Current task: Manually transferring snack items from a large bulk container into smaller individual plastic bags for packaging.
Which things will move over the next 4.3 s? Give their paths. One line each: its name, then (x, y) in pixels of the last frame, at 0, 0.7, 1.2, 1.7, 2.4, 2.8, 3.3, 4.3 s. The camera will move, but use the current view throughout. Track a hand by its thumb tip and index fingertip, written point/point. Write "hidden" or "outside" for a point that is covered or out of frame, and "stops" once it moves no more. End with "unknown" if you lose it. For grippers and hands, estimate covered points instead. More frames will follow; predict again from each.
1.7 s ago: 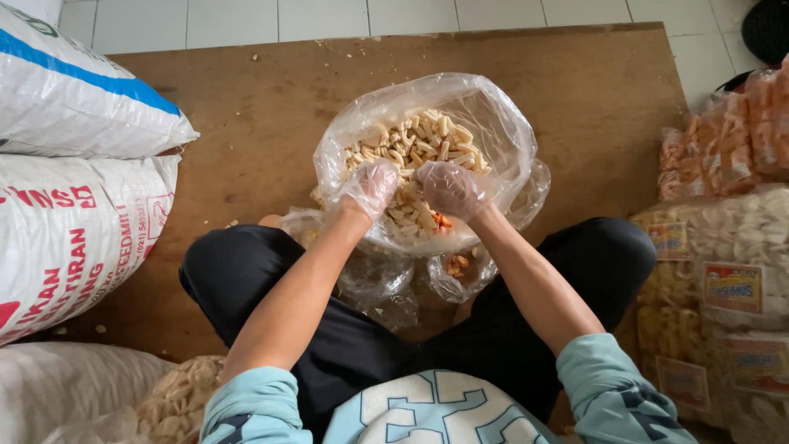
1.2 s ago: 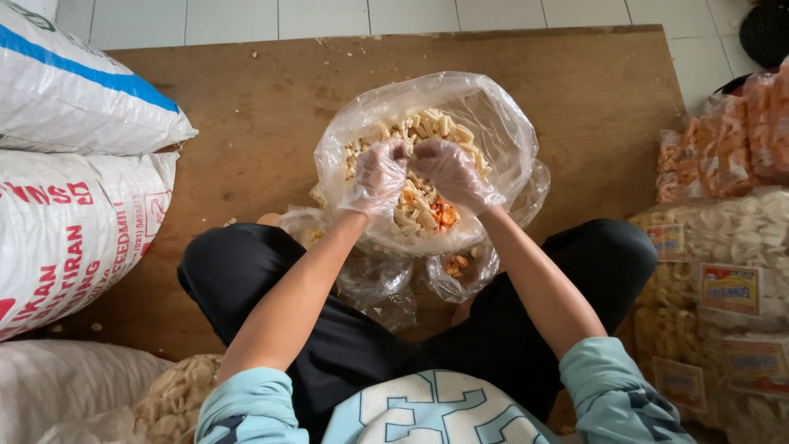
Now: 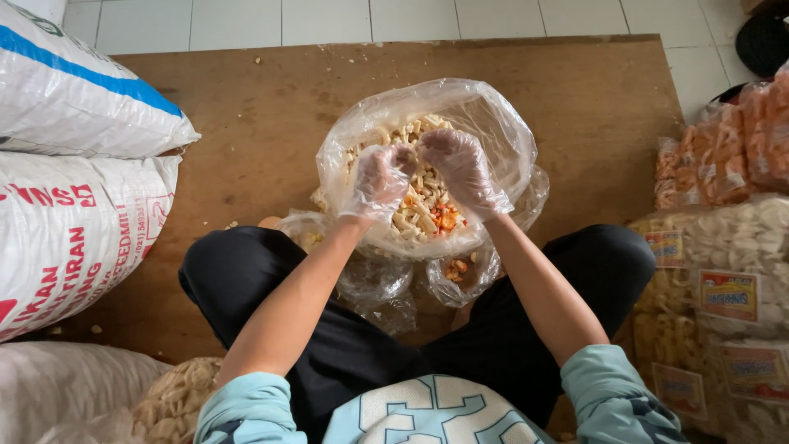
left hand: (426, 157)/(416, 154) (426, 158)/(419, 155) (437, 167)/(438, 162) (543, 150)/(538, 151) (565, 144)/(562, 146) (483, 147)/(490, 151) (388, 192)/(386, 191) (389, 180)/(390, 185)
right hand: (413, 155)/(412, 138) (415, 157)/(420, 149) (421, 167)/(422, 157) (549, 152)/(546, 140) (603, 137)/(592, 128) (553, 141)/(544, 137) (462, 162)/(463, 164) (439, 163)/(434, 163)

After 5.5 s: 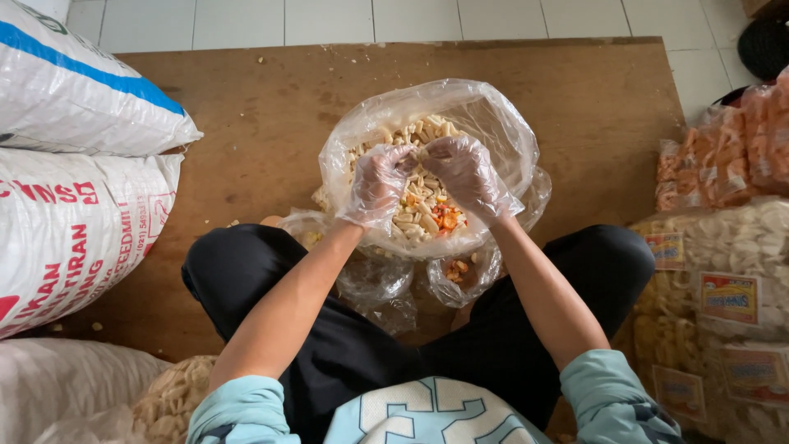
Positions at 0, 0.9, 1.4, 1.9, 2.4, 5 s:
left hand: (429, 160)/(417, 153) (522, 169)/(514, 167) (581, 163)/(573, 165) (571, 147)/(565, 154) (415, 162)/(417, 163) (268, 165)/(276, 193)
right hand: (407, 166)/(416, 156) (517, 167)/(524, 159) (590, 156)/(593, 153) (607, 152)/(603, 153) (470, 167)/(458, 161) (439, 170)/(445, 159)

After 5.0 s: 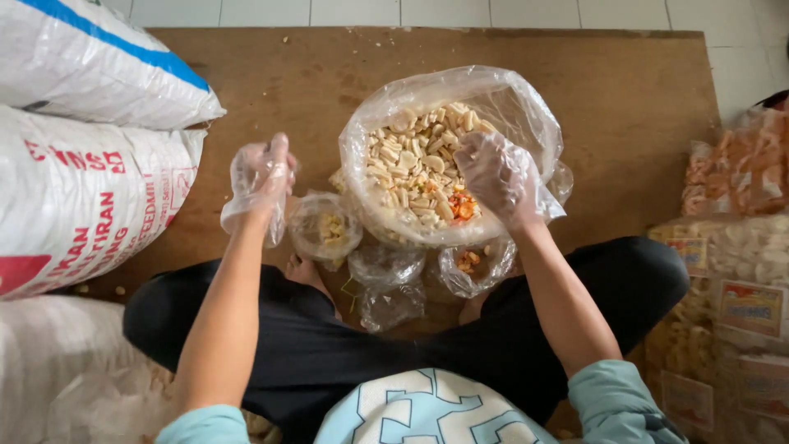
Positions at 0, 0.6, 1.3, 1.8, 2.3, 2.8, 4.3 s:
left hand: (291, 139)/(296, 167) (338, 244)/(336, 224) (350, 278)/(326, 261) (350, 274)/(336, 278) (351, 239)/(355, 235) (392, 251)/(386, 254) (341, 270)/(305, 245)
right hand: (460, 154)/(467, 144) (470, 139)/(476, 138) (467, 142)/(474, 137) (469, 143)/(476, 135) (471, 142)/(476, 135) (468, 142)/(475, 135) (471, 139)/(476, 127)

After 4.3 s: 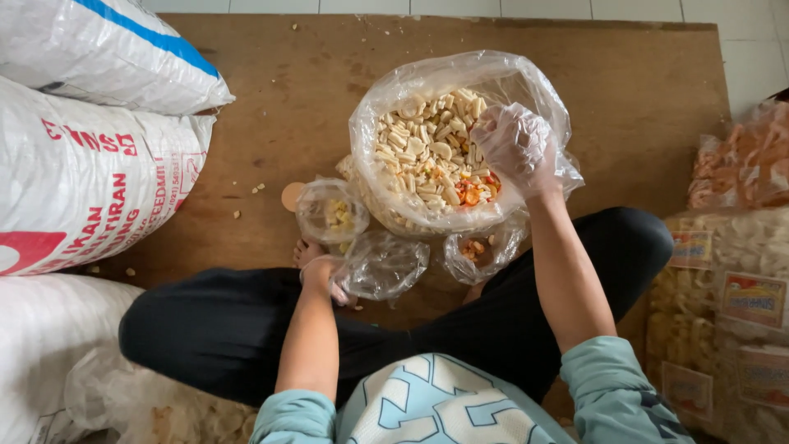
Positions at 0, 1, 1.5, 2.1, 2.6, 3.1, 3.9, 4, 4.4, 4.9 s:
small clear plastic bag, nearly empty: (385, 265) (390, 267) (390, 267) (390, 267) (390, 267) (390, 267) (383, 272) (385, 272) (392, 272) (391, 280)
left hand: (342, 259)/(306, 234) (370, 207)/(356, 207) (423, 146)/(426, 147) (425, 144)/(430, 138) (409, 198)/(407, 184) (391, 255)/(390, 246) (364, 261)/(365, 256) (363, 259)/(360, 252) (394, 253)/(377, 244) (359, 259)/(357, 253)
right hand: (479, 128)/(484, 116) (495, 136)/(501, 130) (445, 156)/(438, 151) (443, 148)/(444, 142) (414, 191)/(418, 186) (405, 227)/(406, 231) (384, 259)/(386, 242) (397, 256)/(403, 237) (425, 245)/(429, 247) (405, 264)/(408, 252)

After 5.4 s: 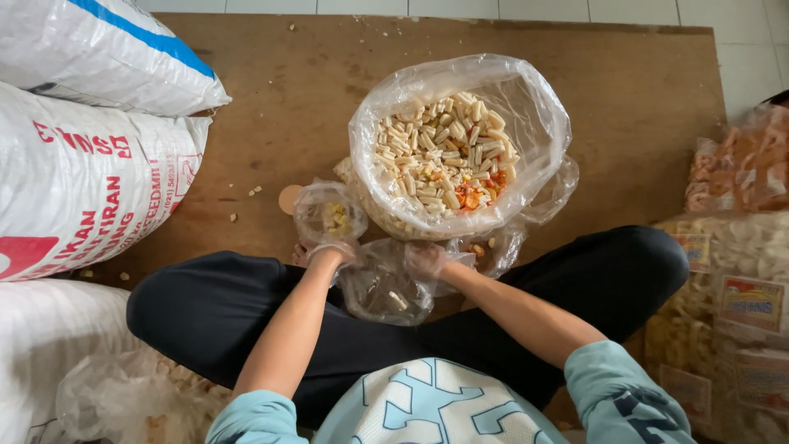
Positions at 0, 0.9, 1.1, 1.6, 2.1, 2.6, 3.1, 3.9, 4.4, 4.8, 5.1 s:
small clear plastic bag, nearly empty: (387, 284) (393, 286) (392, 287) (377, 278) (381, 271) (383, 275) (389, 278) (380, 272) (378, 264) stops
left hand: (363, 259)/(354, 254) (369, 269)/(365, 255) (376, 260)/(374, 252) (375, 237)/(368, 236) (358, 221)/(358, 215) (374, 230)/(375, 218) (374, 262)/(366, 245) (360, 247)/(361, 236) (353, 235)/(358, 226) (345, 244)/(348, 242) (349, 240)/(351, 238)
right hand: (415, 260)/(419, 252) (400, 240)/(408, 255) (403, 249)/(409, 260) (400, 266)/(400, 275) (410, 270)/(405, 262) (399, 304)/(363, 271) (406, 322)/(392, 270) (410, 281)/(415, 280) (399, 277)/(402, 283) (396, 281)/(405, 279) (396, 303)/(410, 288)

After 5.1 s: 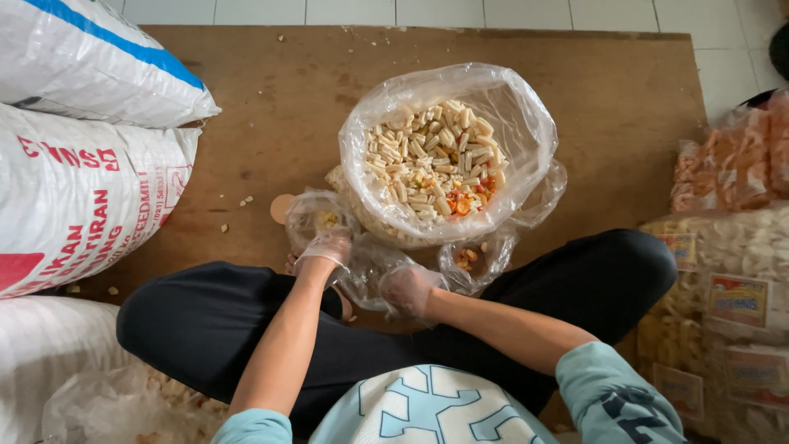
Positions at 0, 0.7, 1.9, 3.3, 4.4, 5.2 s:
left hand: (344, 247)/(346, 245) (349, 241)/(335, 237) (400, 128)/(391, 126) (400, 212)/(386, 211) (354, 281)/(348, 284) (369, 227)/(366, 228)
right hand: (393, 308)/(407, 293) (387, 291)/(392, 284) (411, 115)/(417, 114) (389, 203)/(384, 208) (377, 264)/(381, 265) (433, 195)/(444, 198)

